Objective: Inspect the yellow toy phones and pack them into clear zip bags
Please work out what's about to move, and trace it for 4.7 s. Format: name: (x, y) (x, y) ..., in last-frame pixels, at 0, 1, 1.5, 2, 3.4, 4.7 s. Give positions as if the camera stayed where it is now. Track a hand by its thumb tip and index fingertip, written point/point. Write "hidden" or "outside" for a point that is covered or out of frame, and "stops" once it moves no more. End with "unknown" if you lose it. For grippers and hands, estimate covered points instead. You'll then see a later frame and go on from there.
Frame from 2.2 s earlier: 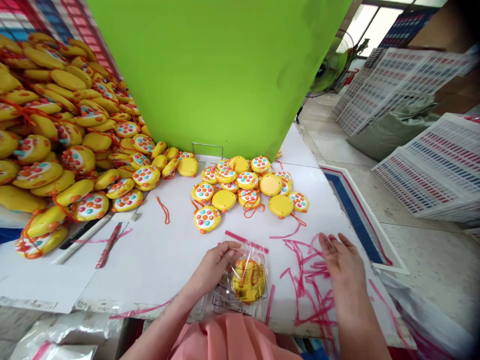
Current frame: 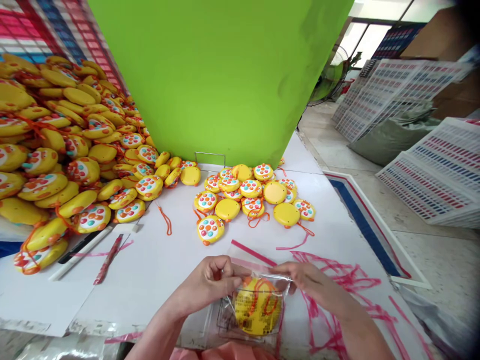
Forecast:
yellow toy phone: (257, 306) (370, 221) hidden hidden hidden hidden
yellow toy phone: (286, 214) (286, 214) (279, 216) (277, 278) (246, 313) (256, 300)
clear zip bag: (257, 301) (369, 221) hidden hidden hidden hidden
clear zip bag: hidden (251, 292) (249, 292) (243, 305) (247, 304) (257, 293)
left hand: (243, 280)/(224, 283) (245, 281)/(246, 270) (242, 276)/(248, 279) (248, 275)/(249, 256) (248, 273)/(248, 265) (242, 263)/(247, 262)
right hand: (290, 269)/(275, 277) (310, 213)/(311, 205) (277, 219)/(287, 204) (284, 275)/(275, 248) (265, 260)/(259, 246) (321, 238)/(330, 235)

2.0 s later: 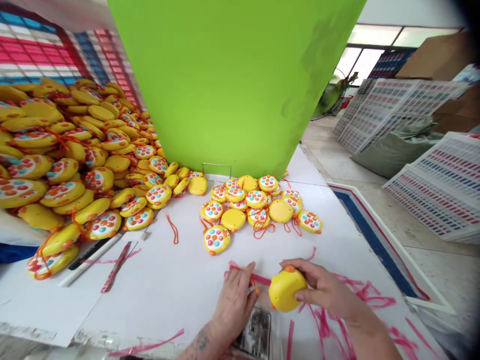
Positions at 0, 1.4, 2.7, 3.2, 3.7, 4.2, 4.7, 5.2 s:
yellow toy phone: (287, 290) (256, 326) (265, 313) (265, 313) (266, 308) (266, 311) (310, 255) hidden
clear zip bag: (251, 320) (255, 318) (265, 308) (265, 308) (265, 306) (265, 308) (310, 255) hidden
left hand: (256, 288)/(256, 267) (257, 285)/(256, 276) (250, 274)/(254, 274) (251, 276)/(254, 279) (248, 276)/(254, 270) (243, 270)/(238, 285) (253, 282)/(250, 266) (254, 284)/(256, 274)
right hand: (294, 288)/(283, 260) (273, 271)/(267, 257) (330, 250)/(339, 248) (303, 261)/(298, 261) (288, 280)/(281, 271) (294, 269)/(287, 273) (340, 250)/(333, 253) (304, 223)/(311, 210)

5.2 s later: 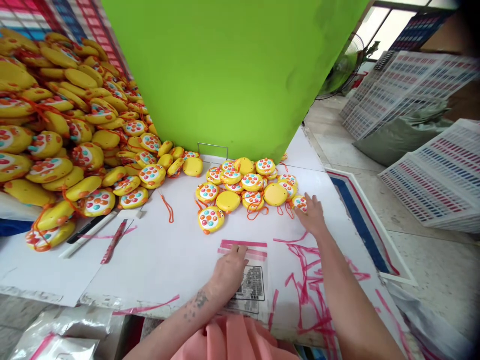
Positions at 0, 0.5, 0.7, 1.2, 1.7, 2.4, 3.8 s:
yellow toy phone: (301, 204) (292, 233) (299, 236) (279, 252) (251, 250) (254, 257) (251, 290)
left hand: (244, 261)/(247, 252) (246, 258)/(245, 253) (247, 257)/(244, 254) (251, 259)/(253, 250) (250, 261)/(254, 261) stops
right hand: (296, 208)/(305, 196) (291, 239)/(293, 222) (299, 241)/(303, 225) (284, 261)/(278, 239) (255, 243)/(248, 231) (282, 255)/(279, 248) (266, 249)/(263, 235)

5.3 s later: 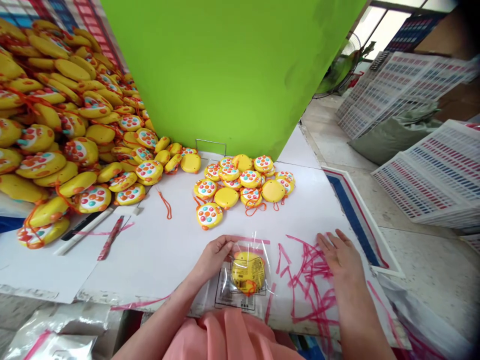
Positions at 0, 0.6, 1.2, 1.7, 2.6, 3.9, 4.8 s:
yellow toy phone: (209, 214) (209, 214) (209, 214) (209, 214) (209, 214) (285, 240) (317, 213)
right hand: (331, 235)/(340, 233) (269, 240)/(266, 242) (273, 249)/(268, 241) (270, 242)/(270, 250) (241, 228)/(233, 221) (288, 245)/(284, 227) (314, 222)/(327, 210)

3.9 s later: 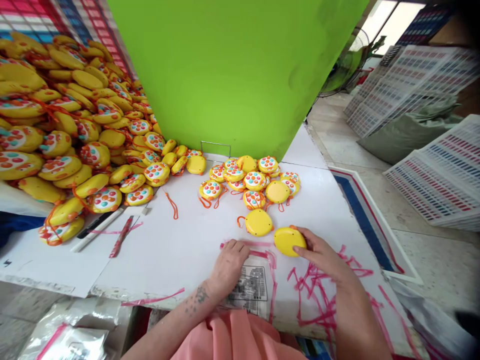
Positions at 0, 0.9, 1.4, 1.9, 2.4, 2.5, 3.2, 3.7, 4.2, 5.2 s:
yellow toy phone: (289, 241) (323, 213) (262, 234) (254, 252) (252, 254) (252, 254) (250, 253) (255, 281) (256, 273) (254, 275)
clear zip bag: (247, 280) (242, 283) (243, 284) (246, 282) (246, 284) (245, 284) (244, 282) (254, 277) (255, 269) (253, 271)
left hand: (245, 256)/(248, 260) (242, 256)/(248, 256) (248, 259)/(252, 253) (246, 256)/(251, 257) (247, 256)/(249, 258) (246, 257)/(249, 258) (249, 256)/(250, 257) (251, 253)/(253, 251) (245, 245)/(246, 245) (245, 250)/(246, 250)
right hand: (292, 245)/(289, 227) (319, 222)/(332, 210) (270, 241)/(269, 224) (256, 244)/(249, 234) (298, 249)/(299, 250) (308, 243)/(309, 242) (264, 240)/(257, 232) (271, 236)/(266, 227) (270, 238)/(264, 228) (333, 227)/(339, 221)

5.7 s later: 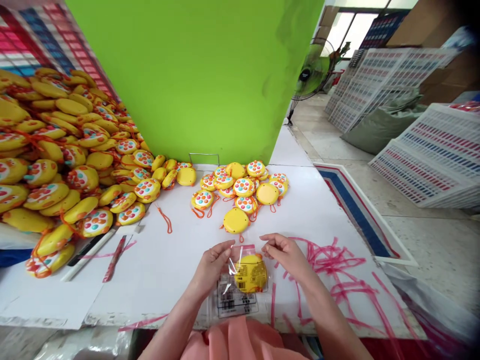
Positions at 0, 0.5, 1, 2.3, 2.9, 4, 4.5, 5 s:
yellow toy phone: (251, 273) (250, 275) (249, 271) (250, 276) (283, 227) hidden hidden hidden
yellow toy phone: (235, 220) (235, 220) (235, 220) (235, 220) (235, 220) (245, 229) (249, 234) (246, 243)
clear zip bag: (248, 270) (247, 273) (247, 268) (247, 272) (283, 226) hidden hidden hidden
left hand: (235, 249)/(237, 244) (225, 250)/(225, 260) (232, 249)/(229, 243) (229, 251)/(228, 244) (227, 250)/(229, 244) (238, 259)/(238, 259) (239, 257)/(232, 234) (241, 260)/(244, 260)
right hand: (265, 247)/(259, 239) (274, 249)/(271, 254) (267, 252)/(259, 249) (265, 258)/(260, 247) (305, 225)/(300, 228) (251, 235)/(251, 222) (255, 240)/(253, 222) (249, 245)/(245, 230)

